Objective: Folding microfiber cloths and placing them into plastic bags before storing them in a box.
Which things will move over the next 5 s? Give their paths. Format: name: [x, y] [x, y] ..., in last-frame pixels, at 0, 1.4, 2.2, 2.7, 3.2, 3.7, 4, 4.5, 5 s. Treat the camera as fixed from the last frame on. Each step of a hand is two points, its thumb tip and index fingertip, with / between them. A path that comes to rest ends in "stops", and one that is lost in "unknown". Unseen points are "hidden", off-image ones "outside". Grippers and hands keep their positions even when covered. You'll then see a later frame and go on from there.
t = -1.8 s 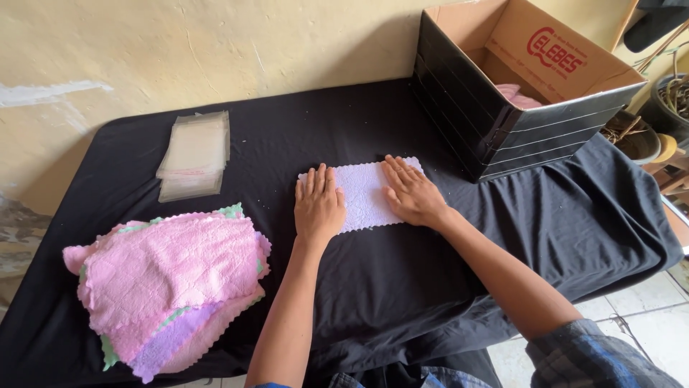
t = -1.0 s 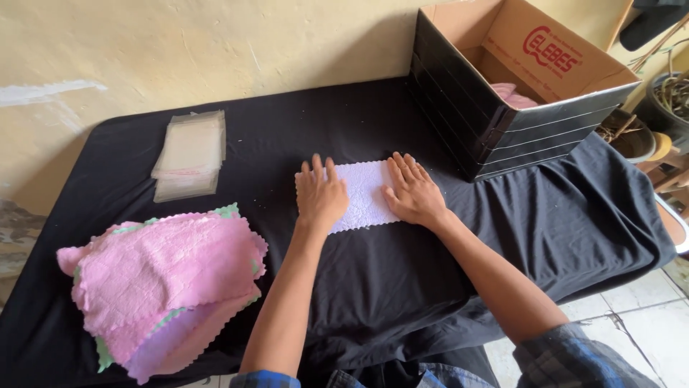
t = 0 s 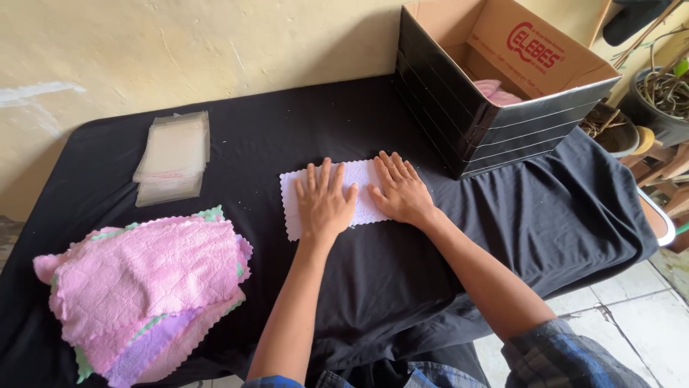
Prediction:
lavender and mint green microfiber cloth: [347, 196] [347, 196] [347, 196] [347, 196] [347, 196] [352, 194] [350, 195] [333, 145] [335, 180]
left hand: [356, 184]/[340, 166] [325, 189]/[308, 170] [343, 176]/[324, 156] [366, 180]/[354, 167] [321, 185]/[307, 168] [310, 188]/[297, 177] [309, 179]/[299, 172] [272, 124]/[273, 121] [289, 215]/[286, 211]
right hand: [371, 189]/[378, 163] [337, 185]/[351, 168] [363, 192]/[377, 164] [369, 193]/[379, 163] [374, 191]/[388, 163] [390, 178]/[387, 155] [382, 172]/[380, 159] [382, 109]/[381, 105] [387, 195]/[390, 192]

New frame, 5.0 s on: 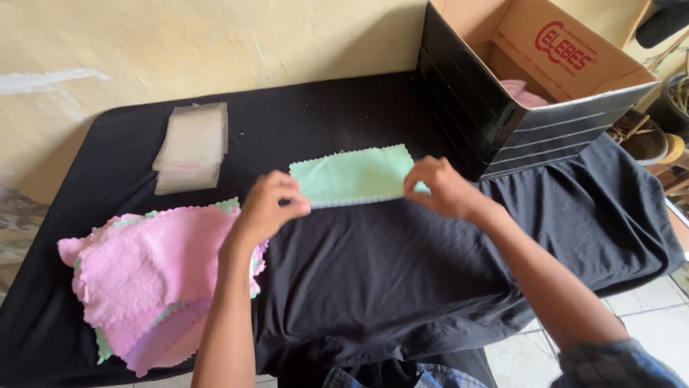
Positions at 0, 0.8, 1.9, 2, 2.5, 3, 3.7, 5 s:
lavender and mint green microfiber cloth: [353, 178] [359, 190] stops
left hand: [306, 210]/[304, 206] [338, 180]/[335, 160] [340, 186]/[332, 162] [341, 185]/[331, 162] [342, 184]/[331, 164] [343, 185]/[331, 165] [371, 189]/[366, 169] [333, 184]/[316, 167]
right hand: [405, 195]/[409, 192] [326, 161]/[322, 152] [343, 186]/[350, 166] [349, 187]/[355, 166] [372, 186]/[375, 163] [385, 182]/[389, 159] [383, 183]/[381, 162] [337, 179]/[341, 152]

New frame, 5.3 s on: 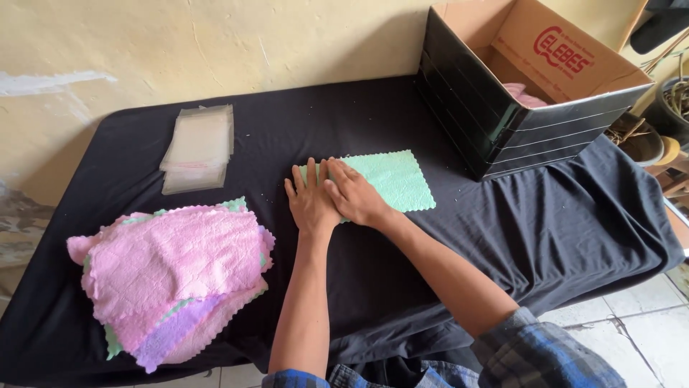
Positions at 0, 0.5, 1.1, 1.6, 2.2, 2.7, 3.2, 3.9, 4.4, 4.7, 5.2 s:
lavender and mint green microfiber cloth: [364, 188] [364, 188] [364, 188] [364, 188] [364, 188] [364, 188] [364, 188] [351, 188] [346, 186] stops
left hand: [335, 184]/[324, 161] [341, 182]/[323, 165] [357, 179]/[343, 158] [374, 178]/[356, 165] [335, 182]/[315, 166] [329, 174]/[307, 161] [341, 175]/[337, 165] [382, 183]/[376, 169] [351, 172]/[347, 164] [343, 179]/[338, 164] [339, 179]/[334, 163]
right hand: [320, 181]/[325, 161] [369, 172]/[376, 157] [383, 176]/[388, 154] [366, 189]/[361, 162] [390, 180]/[397, 155] [410, 170]/[420, 157] [410, 169]/[414, 165] [386, 183]/[387, 161] [373, 207]/[369, 196] [369, 209]/[369, 203] [363, 211]/[366, 209]

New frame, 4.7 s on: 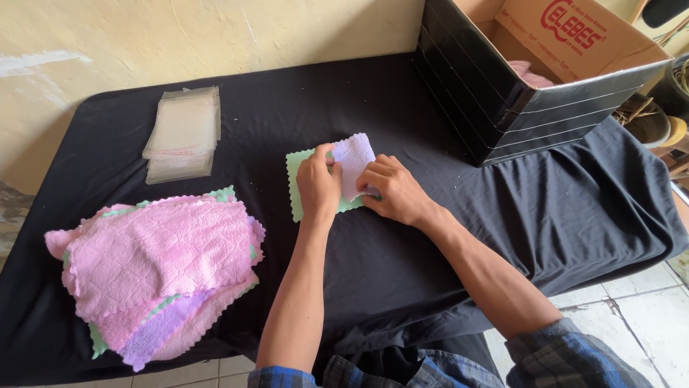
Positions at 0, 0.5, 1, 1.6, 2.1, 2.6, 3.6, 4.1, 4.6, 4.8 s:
left hand: [337, 166]/[331, 150] [332, 165]/[327, 149] [344, 166]/[344, 157] [339, 166]/[342, 157] [333, 169]/[330, 166] [375, 195]/[372, 170] [410, 229]/[384, 190] [359, 158]/[364, 168] [363, 140]/[359, 152] [371, 145]/[362, 151]
right hand: [364, 198]/[364, 192] [358, 200]/[361, 198] [358, 202]/[362, 205] [355, 201]/[361, 199] [366, 188]/[370, 188] [376, 159]/[370, 152] [345, 163]/[329, 151] [356, 166]/[338, 144] [354, 203]/[342, 176] [359, 224]/[342, 189]

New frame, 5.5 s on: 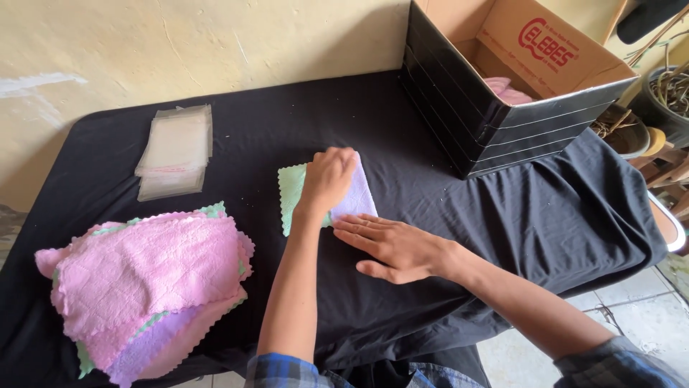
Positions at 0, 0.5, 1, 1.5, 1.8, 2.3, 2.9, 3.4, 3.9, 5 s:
lavender and mint green microfiber cloth: [326, 194] [321, 191] [322, 191] [340, 188] [346, 191] stops
left hand: [353, 157]/[349, 157] [298, 176]/[286, 176] [297, 153]/[294, 145] [317, 162]/[323, 146] [338, 159]/[339, 154] [349, 159]/[353, 149] [350, 153]/[347, 144] [366, 217]/[352, 192] [380, 236]/[356, 206] [381, 239]/[357, 207]
right hand: [356, 270]/[334, 234] [317, 221]/[324, 218] [319, 215]/[311, 204] [344, 189]/[340, 198] [366, 202]/[358, 188] [372, 208]/[365, 190] [372, 200]/[365, 195] [358, 182]/[345, 169] [335, 196]/[319, 186] [331, 165]/[321, 148]

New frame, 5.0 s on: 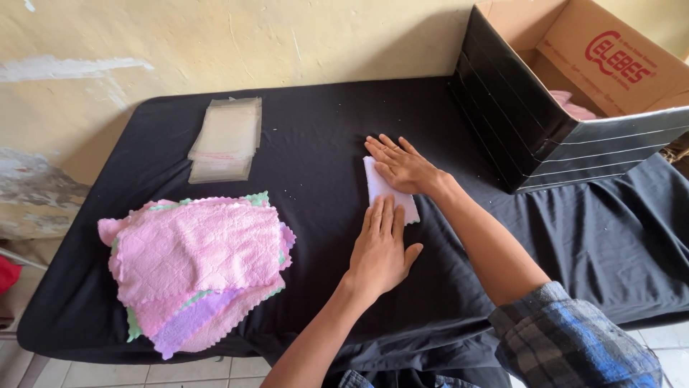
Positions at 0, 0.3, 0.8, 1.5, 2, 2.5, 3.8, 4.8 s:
lavender and mint green microfiber cloth: [390, 189] [390, 189] [390, 189] [390, 189] [390, 189] [390, 189] [395, 205] [395, 208]
left hand: [424, 245]/[400, 209] [421, 243]/[400, 209] [379, 150]/[380, 148] [394, 165]/[385, 173] [391, 167]/[387, 171] [368, 159]/[361, 155] [376, 204]/[384, 195] [384, 193]/[389, 175]
right hand: [376, 165]/[366, 147] [375, 161]/[367, 144] [373, 193]/[368, 184] [377, 229]/[365, 204] [388, 266]/[367, 229] [409, 181]/[406, 172] [408, 201]/[405, 189] [396, 183]/[385, 166]

